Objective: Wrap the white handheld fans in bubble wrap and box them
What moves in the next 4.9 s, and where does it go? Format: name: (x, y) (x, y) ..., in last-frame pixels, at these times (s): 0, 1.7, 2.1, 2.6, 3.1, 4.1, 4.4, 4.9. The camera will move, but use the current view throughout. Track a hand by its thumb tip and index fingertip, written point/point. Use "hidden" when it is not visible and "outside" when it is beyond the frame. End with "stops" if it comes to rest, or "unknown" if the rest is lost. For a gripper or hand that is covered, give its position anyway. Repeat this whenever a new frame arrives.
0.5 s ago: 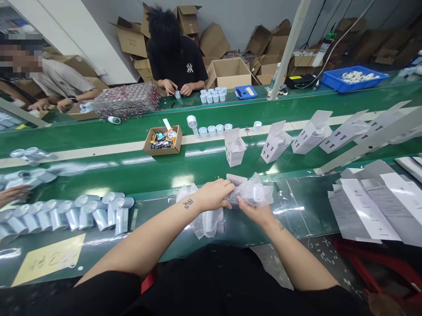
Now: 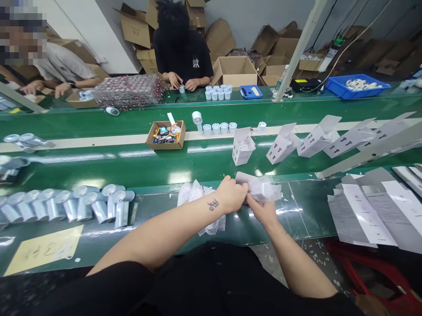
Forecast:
white product box: (249, 187) (198, 152) stops
white handheld fan: (122, 209) (108, 206) (152, 205) (157, 230) (165, 231) (116, 270) (124, 262) (149, 250)
bubble wrap bag: (185, 195) (185, 195) (185, 195) (154, 209) (164, 215) (138, 219) (157, 219) (168, 210)
left hand: (240, 197)/(241, 191) (126, 217)/(122, 221) (165, 214)/(169, 221) (147, 201)/(151, 198) (159, 239)/(163, 234) (120, 247)/(129, 246) (137, 234)/(146, 231) (153, 235)/(154, 237)
right hand: (247, 193)/(246, 187) (217, 159)/(228, 146) (169, 197)/(174, 199) (174, 220)/(179, 221) (177, 223)/(183, 223) (141, 248)/(157, 233) (149, 236)/(162, 233) (167, 230)/(180, 225)

